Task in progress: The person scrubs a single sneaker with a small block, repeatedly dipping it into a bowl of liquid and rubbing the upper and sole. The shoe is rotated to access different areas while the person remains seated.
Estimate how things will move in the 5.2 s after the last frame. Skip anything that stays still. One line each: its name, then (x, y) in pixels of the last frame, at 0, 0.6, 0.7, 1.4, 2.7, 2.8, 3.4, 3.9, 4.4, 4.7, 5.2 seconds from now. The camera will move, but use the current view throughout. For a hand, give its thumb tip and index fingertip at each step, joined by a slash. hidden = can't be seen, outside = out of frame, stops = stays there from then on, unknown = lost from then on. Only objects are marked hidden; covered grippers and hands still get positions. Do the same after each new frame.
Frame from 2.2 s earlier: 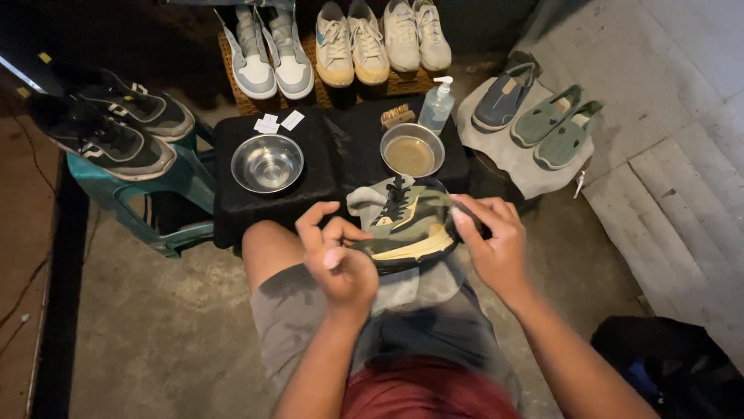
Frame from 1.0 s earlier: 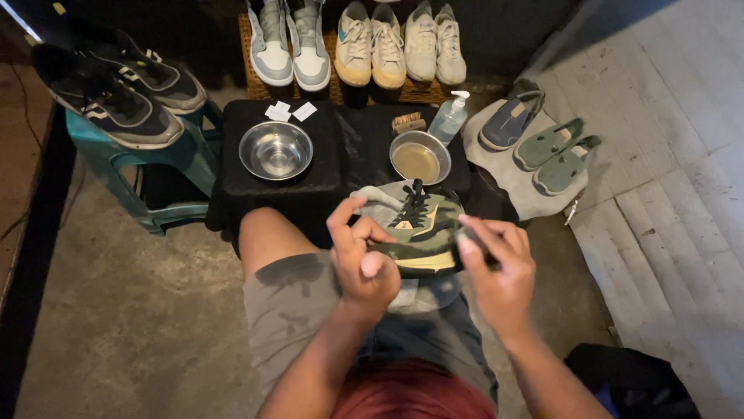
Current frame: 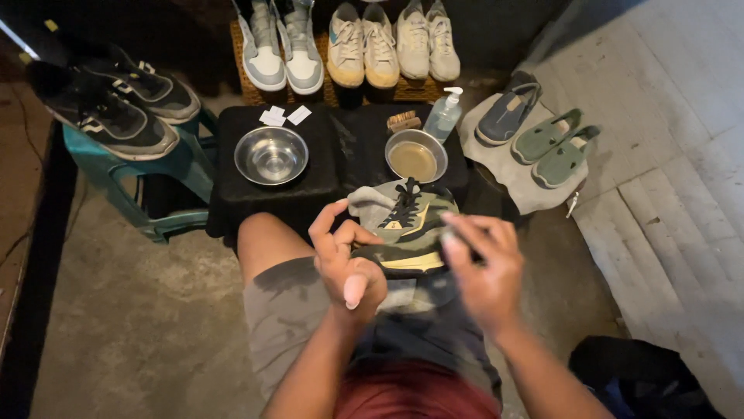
green camouflage sneaker: (410, 233) (410, 238) (414, 238) (426, 224) (411, 234) (417, 233) (412, 234) (418, 237) (417, 228) (418, 221) (408, 212)
dark block brush: (463, 242) (467, 252) (466, 254) (421, 269) (461, 260) (468, 258) (453, 262) (477, 253) (472, 236) (438, 249) (444, 227)
left hand: (354, 308)/(342, 206) (344, 299)/(342, 201) (360, 311)/(356, 208) (372, 294)/(358, 207) (334, 283)/(336, 203) (346, 283)/(346, 203) (349, 283)/(347, 202) (338, 269)/(335, 195) (346, 275)/(354, 203) (396, 254)/(376, 203) (355, 191)/(378, 187)
right hand: (450, 239)/(447, 218) (452, 249)/(455, 221) (453, 254)/(456, 227) (392, 280)/(400, 248) (451, 261)/(451, 238) (461, 259)/(459, 236) (438, 262)/(439, 240) (474, 247)/(473, 228) (470, 228)/(462, 211) (403, 253)/(440, 196) (421, 230)/(433, 191)

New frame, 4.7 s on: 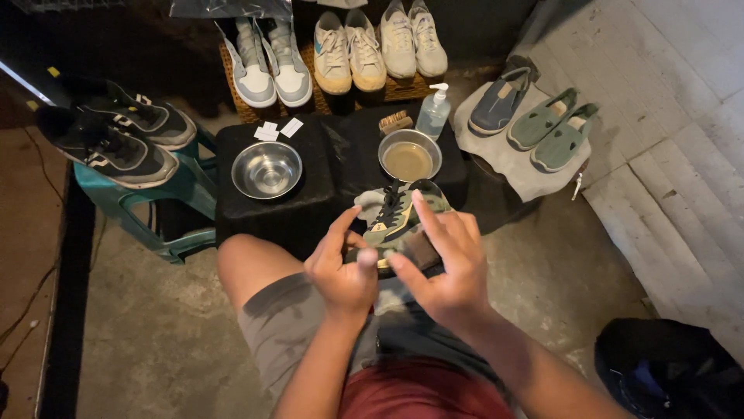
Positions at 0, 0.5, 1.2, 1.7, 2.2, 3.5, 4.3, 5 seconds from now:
green camouflage sneaker: (398, 223) (389, 215) (373, 219) (374, 221) (365, 223) (401, 224) (377, 224) (386, 226)
dark block brush: (421, 249) (425, 227) (410, 218) (418, 208) (396, 220) (463, 222) (409, 233) (433, 231)
left hand: (375, 259)/(358, 210) (332, 201)/(359, 194) (321, 203)/(336, 180) (318, 215)/(331, 180) (322, 210)/(329, 181) (343, 246)/(346, 196) (362, 249)/(352, 195) (326, 252)/(325, 198)
right hand: (387, 256)/(417, 197) (403, 232)/(411, 193) (387, 218)/(388, 188) (401, 199)/(397, 181) (378, 218)/(373, 194) (453, 214)/(448, 198) (389, 231)/(393, 209) (418, 231)/(418, 209)

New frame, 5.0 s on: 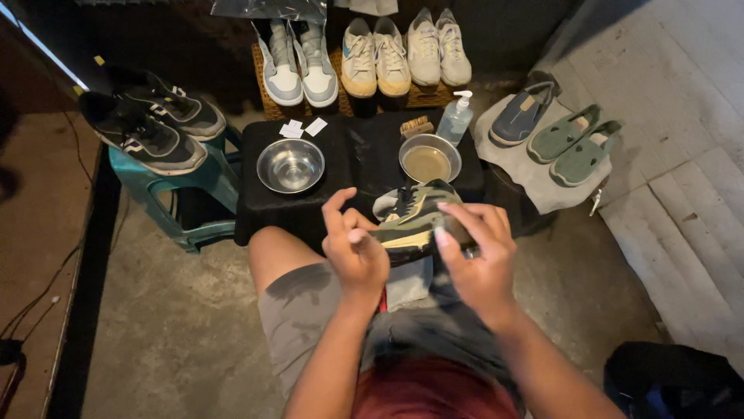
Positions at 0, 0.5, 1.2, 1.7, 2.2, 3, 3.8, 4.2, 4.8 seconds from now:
dark block brush: (456, 230) (431, 237) (481, 223) (467, 226) (459, 235) (473, 221) (479, 217) (438, 238) (422, 244)
left hand: (353, 241)/(352, 191) (374, 248)/(363, 191) (351, 250)/(356, 197) (345, 257)/(346, 199) (331, 257)/(339, 201) (298, 256)/(321, 204) (332, 259)/(340, 197) (359, 248)/(364, 195) (346, 241)/(360, 190)
right hand: (441, 229)/(442, 208) (409, 238)/(413, 214) (474, 213)/(468, 206) (458, 222)/(454, 208) (452, 230)/(440, 213) (466, 209)/(463, 200) (477, 207)/(468, 196) (420, 239)/(420, 214) (402, 265)/(408, 220)

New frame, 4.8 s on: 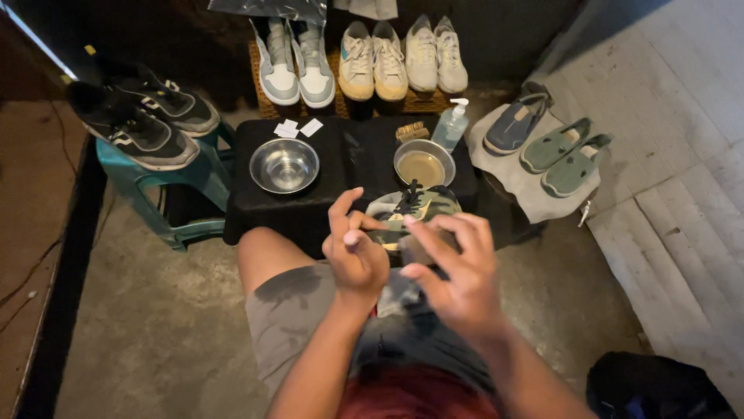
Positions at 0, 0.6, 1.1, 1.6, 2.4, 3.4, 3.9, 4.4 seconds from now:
dark block brush: (423, 248) (433, 246) (442, 248) (420, 240) (468, 244) (452, 249) (444, 249) (437, 250)
left hand: (347, 242)/(361, 191) (342, 228)/(359, 196) (330, 212)/(354, 196) (335, 216)/(358, 197) (356, 212)/(386, 200) (361, 212)/(387, 219) (353, 209)/(381, 215) (349, 210)/(378, 216)
right hand: (403, 268)/(410, 223) (420, 266)/(423, 232) (421, 262)/(423, 238) (400, 259)/(405, 222) (450, 248)/(459, 225) (436, 253)/(447, 223) (426, 253)/(438, 221) (417, 254)/(431, 221)

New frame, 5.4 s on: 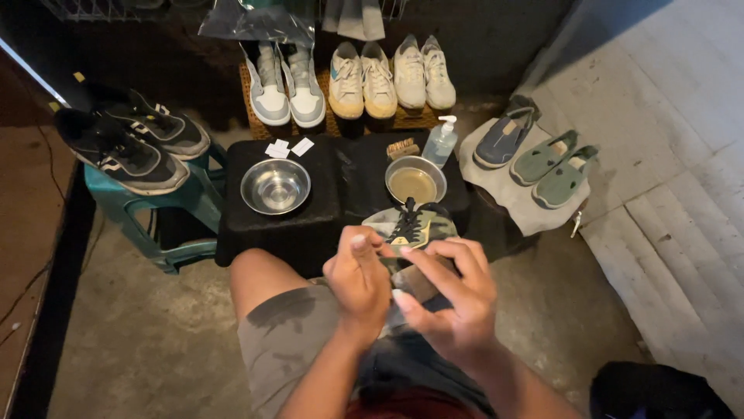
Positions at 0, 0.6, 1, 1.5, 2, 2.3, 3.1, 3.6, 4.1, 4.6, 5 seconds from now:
green camouflage sneaker: (409, 234) (402, 237) (403, 245) (411, 246) (406, 242) (400, 242) (371, 229) (383, 236) (381, 242) stops
dark block brush: (416, 282) (422, 274) (453, 253) (464, 253) (460, 245) (431, 258) (426, 224) (440, 253) (473, 249) (461, 249) (465, 250)
left hand: (355, 242)/(380, 244) (329, 237)/(361, 241) (321, 231)/(358, 242) (332, 230)/(368, 243) (329, 223)/(364, 239) (330, 221)/(362, 237) (307, 192)/(328, 210) (318, 208)/(332, 223) (259, 230)/(313, 230) (321, 246)/(322, 213) (330, 248)/(324, 222)
right hand: (401, 288)/(408, 251) (402, 279)/(408, 247) (440, 253)/(444, 231) (455, 250)/(457, 230) (449, 241)/(451, 222) (410, 262)/(418, 235) (415, 231)/(422, 206) (420, 261)/(435, 236) (496, 244)/(468, 232) (437, 280)/(476, 219) (452, 276)/(472, 220)

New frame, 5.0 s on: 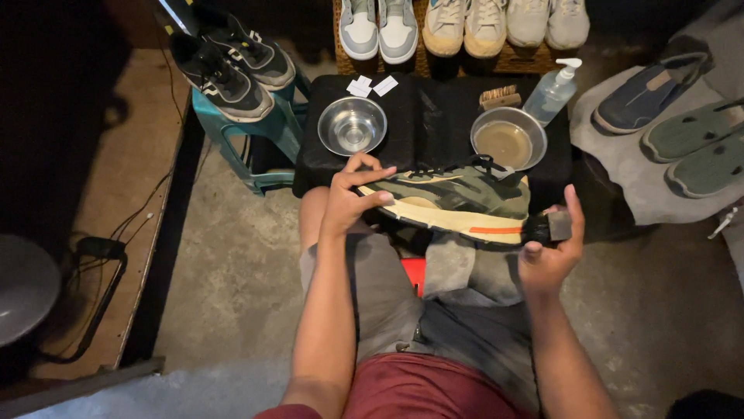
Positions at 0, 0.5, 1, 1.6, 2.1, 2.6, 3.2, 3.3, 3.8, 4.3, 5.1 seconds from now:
green camouflage sneaker: (449, 205) (451, 204) (456, 210) (458, 211) (462, 208) (451, 206) (439, 205) (442, 205) (443, 209) (451, 194) (454, 171)
dark block brush: (549, 227) (558, 229) (566, 230) (565, 231) (556, 227) (521, 230) (482, 219) (477, 217) (498, 219) (556, 165) (502, 136)
left hand: (393, 199)/(392, 169) (400, 216)/(402, 164) (384, 197)/(394, 167) (373, 184)/(374, 140) (391, 168)/(402, 176) (394, 164)/(430, 183) (401, 197)/(443, 189) (412, 198)/(449, 193) (389, 187)/(434, 194) (355, 172)/(406, 185) (347, 148)/(396, 166)
right hand: (525, 254)/(569, 193) (541, 249)/(571, 198) (560, 242)/(570, 203) (562, 241)/(568, 205) (571, 244)/(567, 210) (510, 249)/(541, 207) (468, 238)/(505, 196) (465, 234)/(500, 193) (489, 241)/(518, 193) (608, 133)/(550, 147) (505, 144)/(508, 125)

